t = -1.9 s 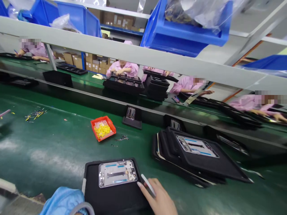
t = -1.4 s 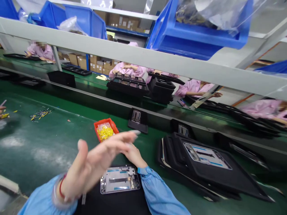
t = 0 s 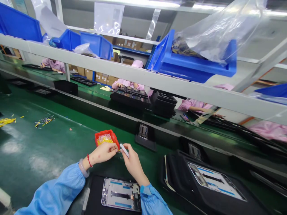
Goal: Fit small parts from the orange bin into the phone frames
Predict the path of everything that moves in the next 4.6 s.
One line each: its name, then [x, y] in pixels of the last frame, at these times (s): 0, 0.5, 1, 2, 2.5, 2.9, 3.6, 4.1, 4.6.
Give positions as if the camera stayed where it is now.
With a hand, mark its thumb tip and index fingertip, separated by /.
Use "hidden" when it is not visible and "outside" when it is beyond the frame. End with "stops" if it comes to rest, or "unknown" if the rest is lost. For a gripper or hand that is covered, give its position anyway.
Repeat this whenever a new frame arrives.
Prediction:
white tweezers: [125, 150] [115, 142] [115, 139] [112, 143] [122, 144] [126, 150] outside outside [153, 198]
small thin black strip part: [118, 151] [110, 142] [108, 136] [108, 138] [106, 137] [119, 149] [117, 188] [124, 213] [132, 202]
left hand: [116, 150]/[114, 155] [108, 144]/[109, 147] [104, 137]/[103, 142] [106, 142]/[108, 145] [105, 140]/[106, 143] [120, 147]/[119, 149] [118, 191]/[114, 197] outside [122, 201]/[124, 209]
right hand: [122, 150]/[121, 150] [115, 145]/[110, 145] [113, 141]/[112, 144] [110, 146]/[110, 149] [115, 146]/[115, 147] [118, 149]/[119, 154] outside/[113, 214] [148, 214]/outside [147, 199]/[143, 197]

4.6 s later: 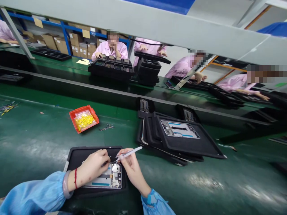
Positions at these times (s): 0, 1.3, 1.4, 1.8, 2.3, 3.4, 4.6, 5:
white tweezers: [129, 153] [125, 163] [125, 164] [126, 163] [127, 157] [125, 159] [122, 164] [122, 163]
small thin black strip part: [113, 160] [111, 162] [111, 162] [113, 162] [112, 159] [110, 160] [107, 164] [107, 164]
left hand: [106, 161]/[108, 166] [107, 165]/[109, 167] [108, 166]/[109, 167] [106, 166]/[111, 164] [106, 167]/[108, 167] [103, 163]/[105, 167] [98, 168]/[105, 171] [98, 170]/[103, 175]
right hand: [123, 156]/[122, 154] [117, 163]/[114, 166] [117, 164]/[115, 165] [121, 165]/[121, 163] [119, 159]/[122, 154] [118, 160]/[122, 159] [111, 165]/[109, 164] [111, 165]/[111, 162]

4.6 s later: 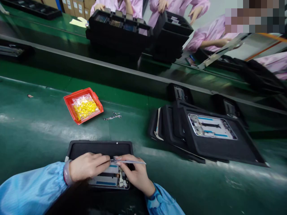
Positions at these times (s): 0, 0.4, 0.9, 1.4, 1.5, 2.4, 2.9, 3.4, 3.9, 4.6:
white tweezers: [130, 162] [132, 161] [133, 160] [132, 163] [133, 163] [137, 168] [128, 172] [135, 171] [131, 170] [148, 159]
left hand: [103, 164]/[110, 165] [103, 166]/[109, 168] [104, 162]/[109, 164] [106, 163]/[109, 163] [107, 163]/[110, 161] [107, 160]/[110, 160] [106, 161]/[109, 161] [105, 159]/[109, 160] [105, 159]/[110, 160] [105, 159]/[112, 157]
right hand: [118, 162]/[116, 162] [118, 161]/[118, 160] [121, 162]/[120, 160] [119, 163]/[118, 162] [120, 163]/[120, 162] [122, 165]/[121, 166] [119, 168]/[115, 167] [123, 165]/[120, 168] [121, 165]/[118, 166] [138, 157]/[141, 156]

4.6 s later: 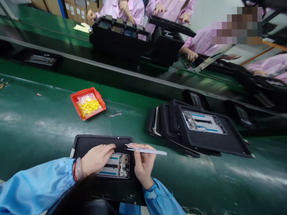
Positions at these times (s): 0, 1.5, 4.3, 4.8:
white tweezers: [147, 150] [140, 154] [128, 117] [123, 109]
black tray: [102, 159] [106, 164] [137, 84] [137, 84]
silver phone frame: [110, 165] [107, 164] [136, 79] [136, 79]
black tray: [39, 59] [39, 59] hidden [22, 83]
silver phone frame: [41, 60] [41, 60] hidden [46, 84]
left hand: [108, 152]/[114, 151] [101, 151]/[112, 149] unknown
right hand: [138, 149]/[141, 148] [133, 155]/[135, 158] [127, 119]/[124, 115] [120, 111]/[121, 112]

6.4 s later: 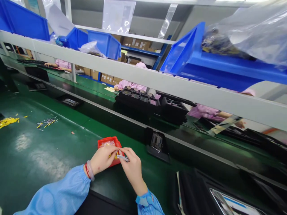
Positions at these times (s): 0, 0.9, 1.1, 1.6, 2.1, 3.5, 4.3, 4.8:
white tweezers: [123, 158] [122, 152] [118, 156] [120, 154] [121, 153] [124, 152] [138, 184] [152, 214]
small thin black strip part: [118, 152] [114, 149] [113, 149] [115, 149] [112, 144] [117, 149] [105, 190] outside
left hand: [115, 152]/[121, 153] [110, 151]/[113, 154] [109, 153]/[112, 156] [110, 154]/[114, 157] [106, 148]/[112, 148] [115, 149]/[114, 150] [108, 192]/[103, 192] outside
right hand: [122, 154]/[116, 151] [117, 151]/[115, 153] [115, 155]/[112, 156] [115, 153]/[113, 155] [117, 152]/[115, 154] [118, 149]/[116, 154] unknown

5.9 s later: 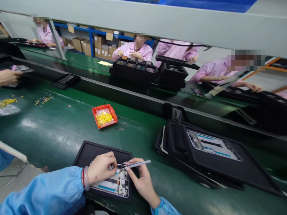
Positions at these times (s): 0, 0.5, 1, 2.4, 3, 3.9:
white tweezers: [138, 164] [136, 166] [135, 166] [134, 164] [132, 165] [128, 167]
small thin black strip part: [120, 165] [120, 166] [118, 165] [116, 165] stops
right hand: [127, 166]/[129, 163] [126, 167]/[127, 167] [125, 167]/[127, 168] [123, 166]/[127, 162] [122, 167]/[125, 165] [119, 166]/[121, 167]

